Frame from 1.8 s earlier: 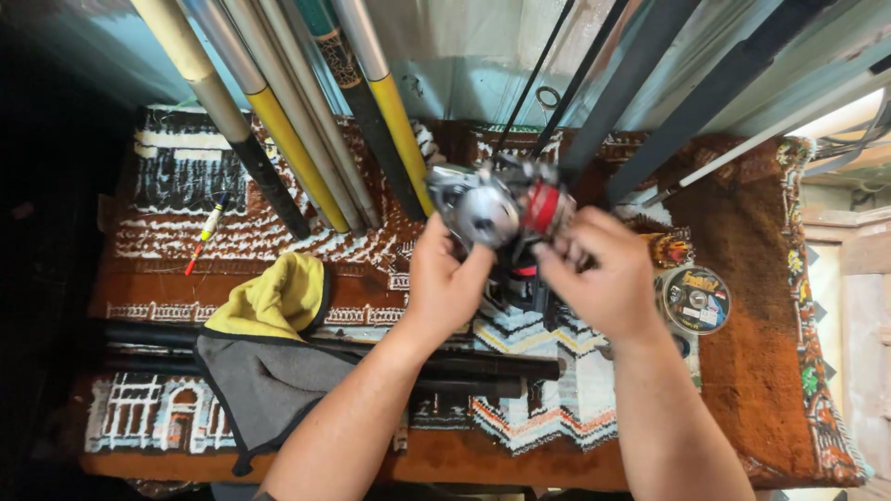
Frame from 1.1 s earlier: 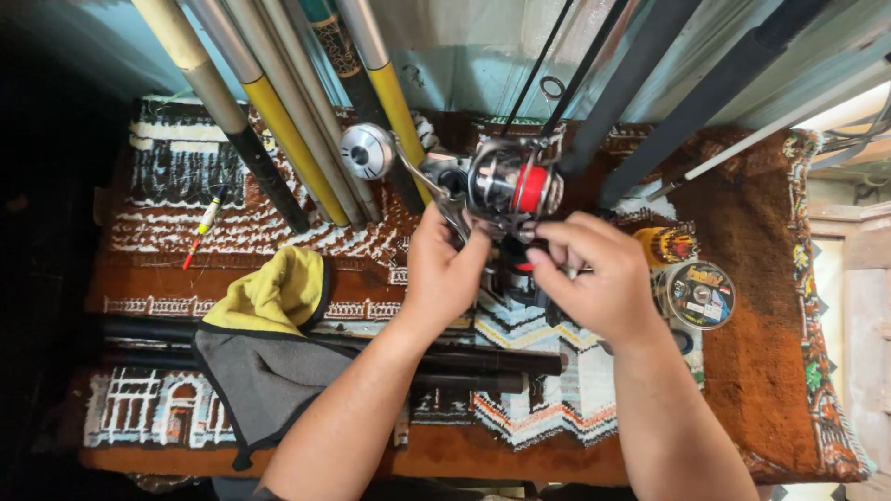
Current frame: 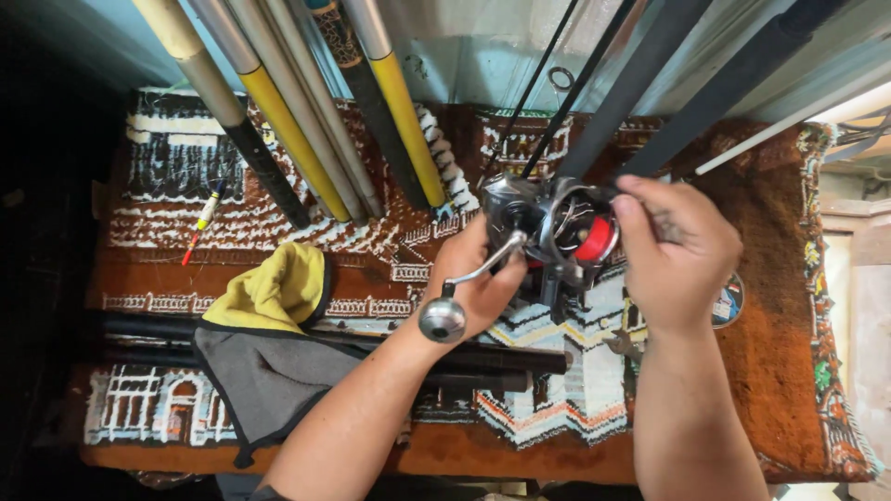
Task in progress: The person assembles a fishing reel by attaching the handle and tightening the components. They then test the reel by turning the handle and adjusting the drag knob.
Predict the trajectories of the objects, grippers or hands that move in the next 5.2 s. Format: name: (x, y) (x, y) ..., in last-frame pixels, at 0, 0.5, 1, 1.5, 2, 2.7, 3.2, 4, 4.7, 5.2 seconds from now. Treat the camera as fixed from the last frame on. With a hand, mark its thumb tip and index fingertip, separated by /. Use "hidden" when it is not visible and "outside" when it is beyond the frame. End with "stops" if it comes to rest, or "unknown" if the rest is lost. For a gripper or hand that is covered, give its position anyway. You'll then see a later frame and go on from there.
silver spinning reel with red line: (543, 225) (518, 202) (503, 187) (521, 207) (546, 220) (543, 219) (513, 190) (508, 184) (518, 195) (549, 227)
left hand: (513, 256)/(515, 242) (502, 240)/(497, 235) (489, 226)/(485, 216) (510, 238)/(504, 233) (512, 252)/(510, 244) (515, 254)/(509, 256) (494, 229)/(488, 222) (487, 224)/(476, 220) (489, 237)/(483, 233) (511, 255)/(508, 251)
right hand: (620, 196)/(624, 187) (584, 229)/(595, 233) (526, 245)/(538, 242) (584, 210)/(578, 210) (623, 194)/(634, 180) (632, 197)/(633, 206) (542, 238)/(549, 243) (530, 248)/(543, 243) (557, 237)/(566, 236) (630, 193)/(632, 191)

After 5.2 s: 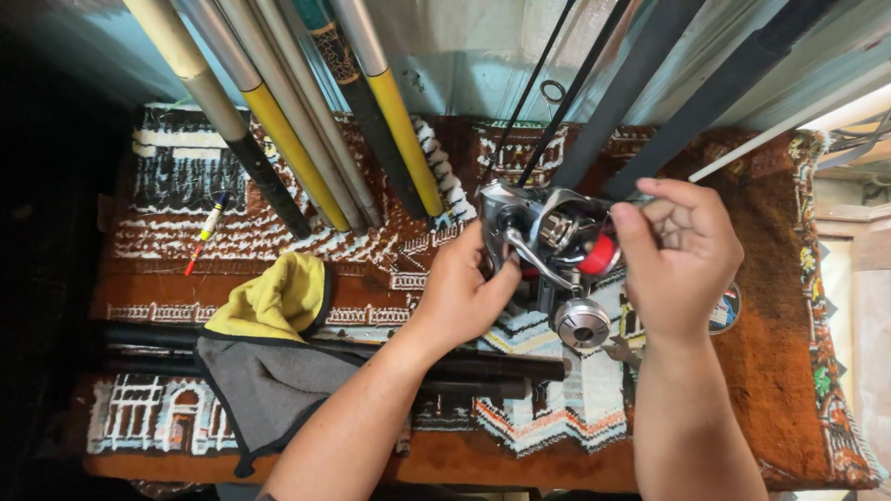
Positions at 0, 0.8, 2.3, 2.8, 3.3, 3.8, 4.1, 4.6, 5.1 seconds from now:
silver spinning reel with red line: (546, 234) (543, 230) (522, 209) (496, 193) (515, 207) (541, 228) (500, 192) (535, 220) (519, 200)
left hand: (509, 261)/(506, 257) (509, 262)/(505, 258) (503, 252)/(497, 242) (488, 234)/(484, 231) (499, 246)/(492, 242) (511, 260)/(508, 255) (487, 232)/(479, 234) (509, 253)/(505, 248) (496, 245)/(491, 240)
right hand: (623, 200)/(625, 198) (616, 196)/(614, 196) (589, 217)/(594, 209) (528, 253)/(540, 251) (566, 221)/(567, 224) (616, 200)/(616, 188) (533, 246)/(548, 247) (599, 195)/(595, 199) (575, 226)/(583, 230)

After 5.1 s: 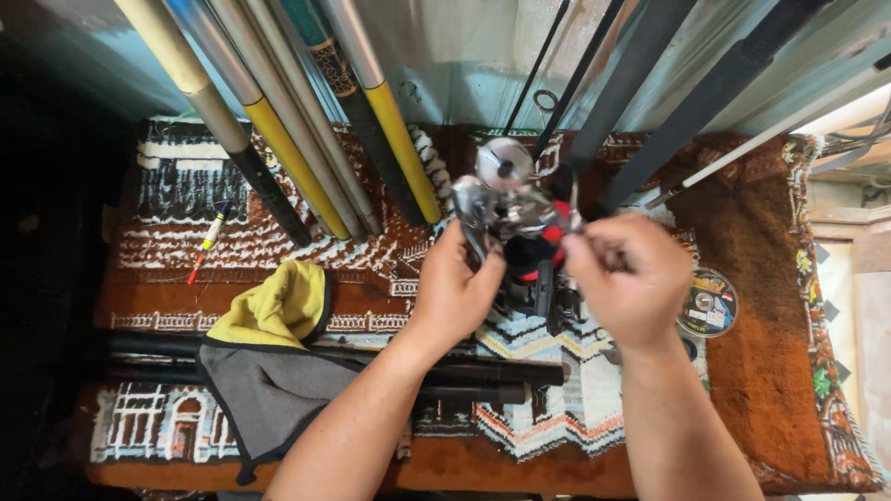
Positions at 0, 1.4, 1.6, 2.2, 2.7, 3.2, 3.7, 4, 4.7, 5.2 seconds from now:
silver spinning reel with red line: (515, 209) (501, 207) (526, 227) (505, 209) (513, 216) (514, 222) (539, 233) (518, 222) (536, 232) (509, 208)
right hand: (570, 233)/(577, 237) (537, 254)/(537, 252) (600, 215)/(603, 205) (535, 259)/(558, 269) (568, 247)/(570, 249) (543, 252)/(552, 237) (596, 208)/(609, 204) (560, 229)/(565, 213) (604, 210)/(595, 195) (564, 238)/(569, 241)

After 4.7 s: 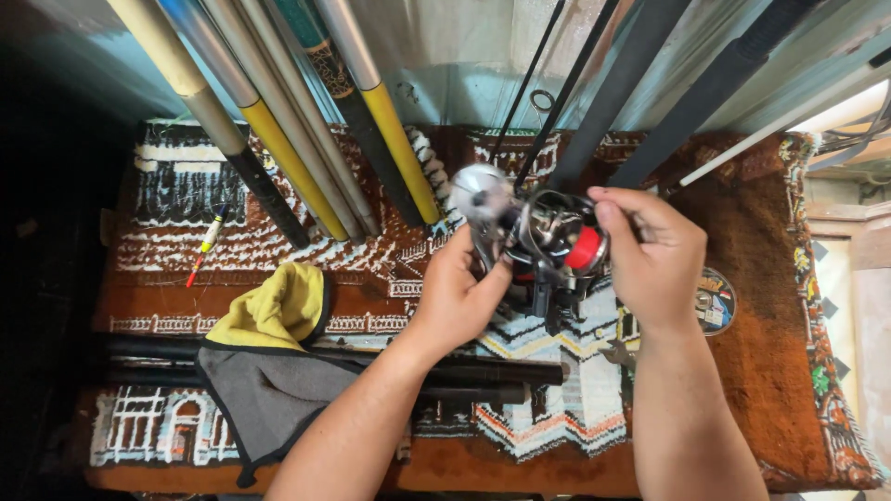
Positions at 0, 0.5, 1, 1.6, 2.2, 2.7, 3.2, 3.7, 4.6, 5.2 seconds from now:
silver spinning reel with red line: (535, 232) (507, 209) (500, 210) (527, 233) (537, 239) (512, 213) (491, 202) (531, 228) (515, 217) (529, 225)
left hand: (503, 261)/(499, 253) (495, 242)/(488, 240) (486, 247)/(481, 247) (505, 267)/(503, 263) (507, 268)/(505, 259) (493, 253)/(487, 249) (479, 238)/(472, 239) (506, 256)/(500, 253) (502, 251)/(494, 253) (506, 257)/(500, 255)
right hand: (602, 210)/(593, 195) (562, 239)/(567, 241) (548, 250)/(545, 247) (586, 217)/(581, 205) (600, 207)/(600, 196) (552, 241)/(566, 255) (531, 250)/(538, 256) (592, 204)/(594, 191) (570, 227)/(570, 231) (599, 205)/(593, 191)

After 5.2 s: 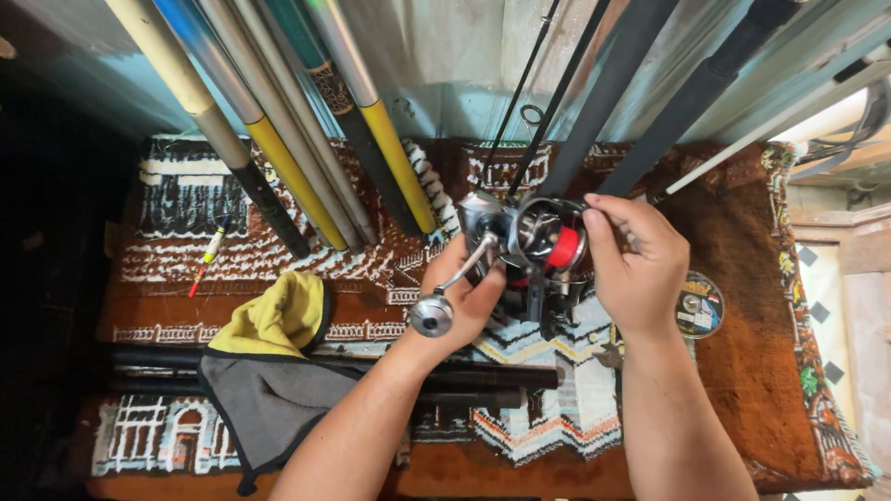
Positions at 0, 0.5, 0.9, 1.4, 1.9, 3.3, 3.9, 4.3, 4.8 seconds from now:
silver spinning reel with red line: (523, 234) (503, 221) (509, 225) (528, 244) (483, 216) (505, 236) (531, 242) (493, 213) (517, 238)
left hand: (502, 265)/(496, 263) (492, 259)/(485, 255) (490, 260)/(481, 255) (497, 271)/(496, 265) (467, 250)/(459, 248) (484, 262)/(477, 260) (507, 271)/(503, 266) (480, 247)/(472, 246) (497, 263)/(493, 256)
right hand: (590, 214)/(584, 201) (554, 244)/(562, 249) (549, 239)/(555, 236) (590, 222)/(601, 212) (521, 261)/(523, 267) (568, 242)/(554, 224) (596, 219)/(594, 205) (522, 267)/(528, 264) (570, 222)/(564, 222)

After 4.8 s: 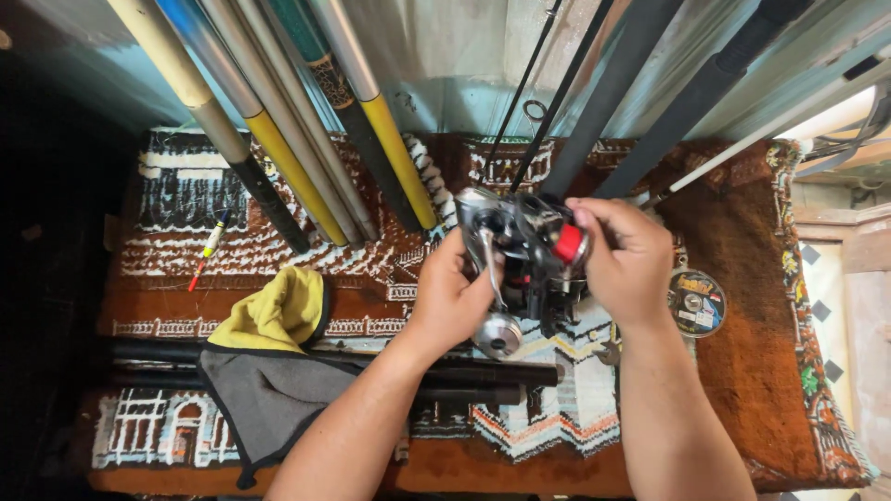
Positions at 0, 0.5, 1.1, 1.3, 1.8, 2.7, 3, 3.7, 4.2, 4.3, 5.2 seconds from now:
silver spinning reel with red line: (518, 231) (503, 216) (504, 221) (494, 210) (522, 235) (524, 243) (491, 241) (469, 322) (466, 337) (460, 341) (468, 396)
left hand: (498, 256)/(494, 249) (485, 252)/(483, 243) (484, 249)/(477, 249) (481, 242)/(474, 245) (492, 267)/(488, 263) (496, 269)/(489, 272) (483, 270)/(475, 275) (459, 353)/(461, 336) (455, 368)/(448, 374) (446, 377)/(441, 374) (462, 432)/(452, 434)
right hand: (572, 215)/(566, 215) (550, 237)/(564, 241) (535, 233)/(551, 232) (522, 267)/(530, 265) (587, 215)/(582, 202) (589, 224)/(590, 214) (548, 258)/(547, 251) (527, 339)/(533, 340) (496, 393)/(503, 385) (487, 418)/(490, 399) (518, 390)/(519, 389)

